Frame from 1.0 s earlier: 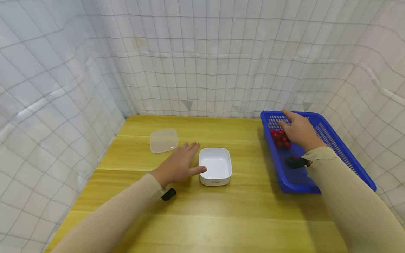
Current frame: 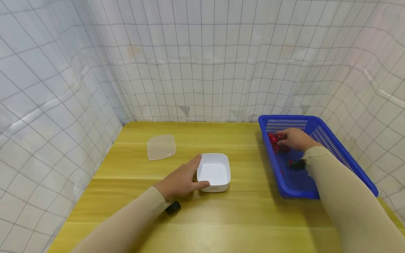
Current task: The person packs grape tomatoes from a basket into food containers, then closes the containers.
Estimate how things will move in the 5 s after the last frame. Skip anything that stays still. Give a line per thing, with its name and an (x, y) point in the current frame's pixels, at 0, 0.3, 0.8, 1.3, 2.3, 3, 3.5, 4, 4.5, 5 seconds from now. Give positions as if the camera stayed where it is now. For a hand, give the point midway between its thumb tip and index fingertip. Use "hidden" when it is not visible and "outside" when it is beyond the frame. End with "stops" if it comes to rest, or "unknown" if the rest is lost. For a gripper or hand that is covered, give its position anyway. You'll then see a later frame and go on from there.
red grape tomato: hidden hidden hidden (277, 140) (276, 138) (261, 124) (234, 136) (220, 149) (215, 155) (215, 157)
right hand: (269, 139) (267, 139) (265, 142) (265, 146) (269, 139) (253, 125) (226, 138) (214, 154) (209, 160) (208, 161)

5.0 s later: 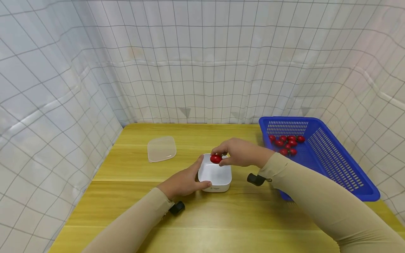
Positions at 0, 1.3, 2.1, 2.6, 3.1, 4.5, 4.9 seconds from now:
red grape tomato: (216, 159) (204, 175) stops
red grape tomato: (294, 166) (294, 166) (294, 167) (292, 167) (293, 167) (294, 166) (296, 158)
right hand: (209, 163) (284, 144) (287, 166) (286, 168) (286, 169) (287, 167) (288, 159)

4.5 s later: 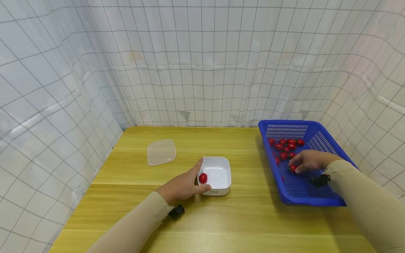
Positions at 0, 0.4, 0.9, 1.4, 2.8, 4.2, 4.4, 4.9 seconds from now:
red grape tomato: (294, 169) (295, 160) (285, 150) (273, 146) (231, 152) (211, 165) (224, 180) (224, 180)
right hand: (287, 170) (287, 162) (275, 150) (264, 148) (225, 155) (207, 167) (206, 166) (236, 142)

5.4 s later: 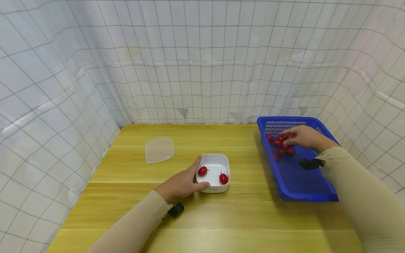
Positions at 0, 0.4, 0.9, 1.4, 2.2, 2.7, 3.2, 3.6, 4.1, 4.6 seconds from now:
red grape tomato: (292, 152) (292, 152) (292, 152) (290, 154) (290, 155) (291, 154) (295, 145) (281, 133) (242, 143) (218, 161)
right hand: (273, 140) (284, 150) (285, 153) (283, 155) (283, 156) (284, 155) (287, 147) (271, 135) (234, 145) (211, 164)

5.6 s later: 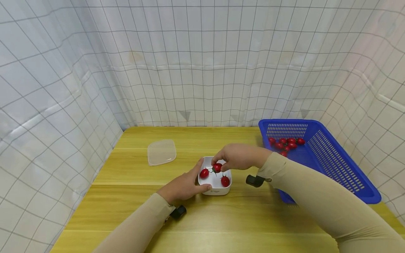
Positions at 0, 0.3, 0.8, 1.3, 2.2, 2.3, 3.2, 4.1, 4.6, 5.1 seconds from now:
red grape tomato: (217, 167) (216, 169) (216, 185) stops
right hand: (211, 169) (209, 170) (207, 170) (231, 155) (274, 173) (275, 176) (277, 180) stops

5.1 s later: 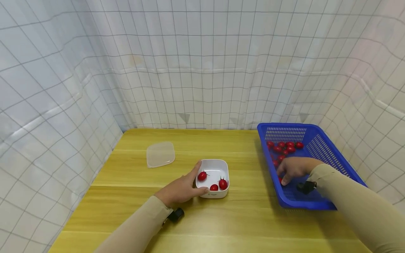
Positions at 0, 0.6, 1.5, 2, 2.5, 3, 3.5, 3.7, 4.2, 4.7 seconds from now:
red grape tomato: (280, 181) (281, 180) (286, 157) (271, 147) (244, 147) (227, 154) (222, 157) (220, 158) (219, 160) (218, 162)
right hand: (274, 183) (275, 183) (278, 159) (262, 149) (237, 148) (220, 156) (216, 159) (215, 160) (214, 162) (212, 163)

